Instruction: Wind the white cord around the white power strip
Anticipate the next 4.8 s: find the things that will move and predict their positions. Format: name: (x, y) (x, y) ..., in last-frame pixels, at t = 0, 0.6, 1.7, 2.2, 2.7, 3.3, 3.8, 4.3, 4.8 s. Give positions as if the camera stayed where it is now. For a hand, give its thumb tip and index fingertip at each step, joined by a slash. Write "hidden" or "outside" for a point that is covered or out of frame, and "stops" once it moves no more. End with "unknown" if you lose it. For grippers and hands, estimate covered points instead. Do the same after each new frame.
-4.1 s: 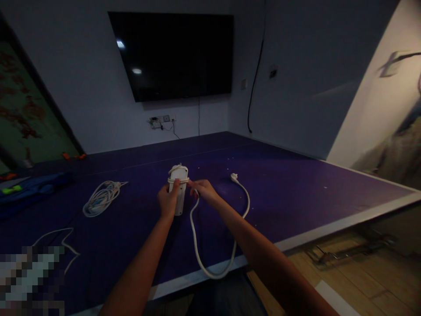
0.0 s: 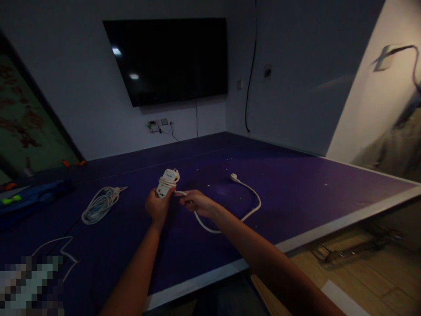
white power strip with cord: (165, 187) (171, 187) (193, 206) (199, 211) (184, 190) (179, 187) (180, 189) (182, 188) (181, 194)
left hand: (174, 189)/(161, 190) (177, 190)/(163, 180) (201, 223)/(192, 201) (206, 231)/(199, 202) (190, 196)/(181, 189) (182, 190)/(176, 192) (185, 193)/(175, 192) (188, 194)/(175, 187) (172, 185)/(179, 192)
right hand: (181, 202)/(176, 198) (184, 195)/(183, 200) (197, 202)/(197, 195) (204, 199)/(205, 198) (188, 195)/(186, 197) (193, 196)/(194, 197) (187, 202)/(187, 202) (184, 190)/(189, 202) (186, 190)/(190, 197)

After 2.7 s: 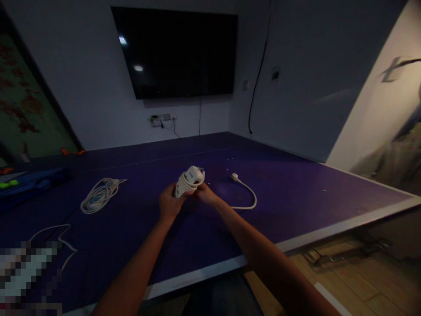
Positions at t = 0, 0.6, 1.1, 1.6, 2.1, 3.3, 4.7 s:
left hand: (191, 192)/(182, 185) (183, 185)/(176, 187) (186, 189)/(175, 187) (188, 190)/(176, 182) (174, 180)/(179, 187) (183, 185)/(182, 184) (179, 187)/(169, 175)

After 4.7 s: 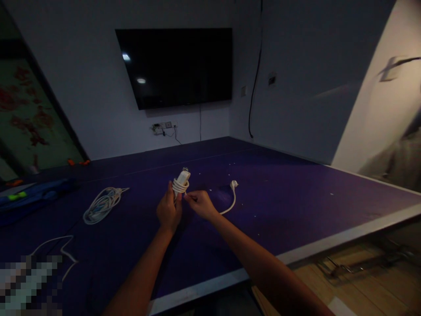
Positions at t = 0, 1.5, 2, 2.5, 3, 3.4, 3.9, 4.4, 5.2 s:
white power strip with cord: (179, 189) (185, 196) (184, 197) (184, 197) (184, 197) (180, 195) (172, 192) (175, 189) (186, 189)
left hand: (180, 195)/(170, 182) (184, 192)/(185, 201) (183, 192)/(183, 204) (185, 192)/(184, 203) (185, 193)/(183, 204) (182, 191)/(179, 202) (176, 189)/(171, 197) (180, 194)/(170, 193) (189, 198)/(182, 187)
right hand: (183, 195)/(192, 205) (191, 187)/(198, 199) (190, 189)/(197, 202) (194, 184)/(197, 201) (192, 185)/(197, 201) (191, 184)/(191, 200) (190, 191)/(189, 200) (180, 198)/(183, 208) (186, 190)/(192, 201)

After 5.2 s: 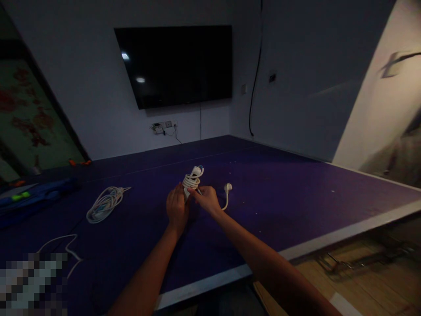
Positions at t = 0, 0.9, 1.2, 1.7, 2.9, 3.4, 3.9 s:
left hand: (191, 197)/(184, 186) (181, 189)/(189, 197) (181, 189)/(186, 200) (181, 189)/(186, 200) (187, 193)/(175, 193) (193, 197)/(181, 189) (181, 189)/(187, 193)

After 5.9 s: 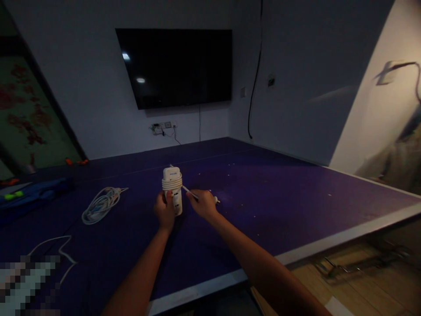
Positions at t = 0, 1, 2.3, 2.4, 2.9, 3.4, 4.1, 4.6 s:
white power strip with cord: (172, 191) (190, 188) (186, 196) (186, 196) (183, 194) (180, 193) (184, 191) (190, 190)
left hand: (170, 191)/(170, 192) (197, 203)/(191, 190) (181, 191)/(186, 198) (182, 191)/(187, 198) (186, 191)/(184, 194) (187, 193)/(177, 195) (186, 198)/(176, 193) (183, 191)/(186, 191)
right hand: (188, 194)/(190, 202) (190, 189)/(197, 200) (191, 189)/(198, 203) (191, 189)/(199, 203) (188, 190)/(198, 200) (192, 185)/(197, 201) (179, 199)/(190, 204) (192, 187)/(201, 199)

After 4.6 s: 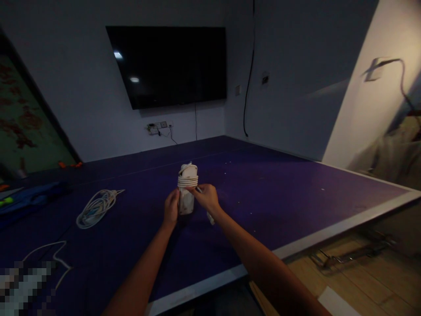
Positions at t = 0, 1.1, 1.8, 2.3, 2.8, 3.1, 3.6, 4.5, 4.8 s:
white power strip with cord: (187, 190) (170, 189) (187, 188) (186, 195) (185, 194) (182, 193) (175, 193) (169, 197) (168, 194)
left hand: (180, 191)/(183, 190) (168, 192)/(167, 191) (190, 201)/(183, 190) (180, 190)/(186, 198) (180, 191)/(184, 204) (180, 191)/(181, 200) (177, 193)/(171, 199) (168, 194)/(173, 207) (169, 194)/(173, 205)
right hand: (188, 186)/(198, 198) (183, 197)/(177, 198) (183, 190)/(186, 199) (187, 194)/(194, 200) (185, 195)/(189, 200) (185, 194)/(189, 202) (183, 196)/(182, 190) (183, 192)/(177, 191) (168, 214)/(179, 187)

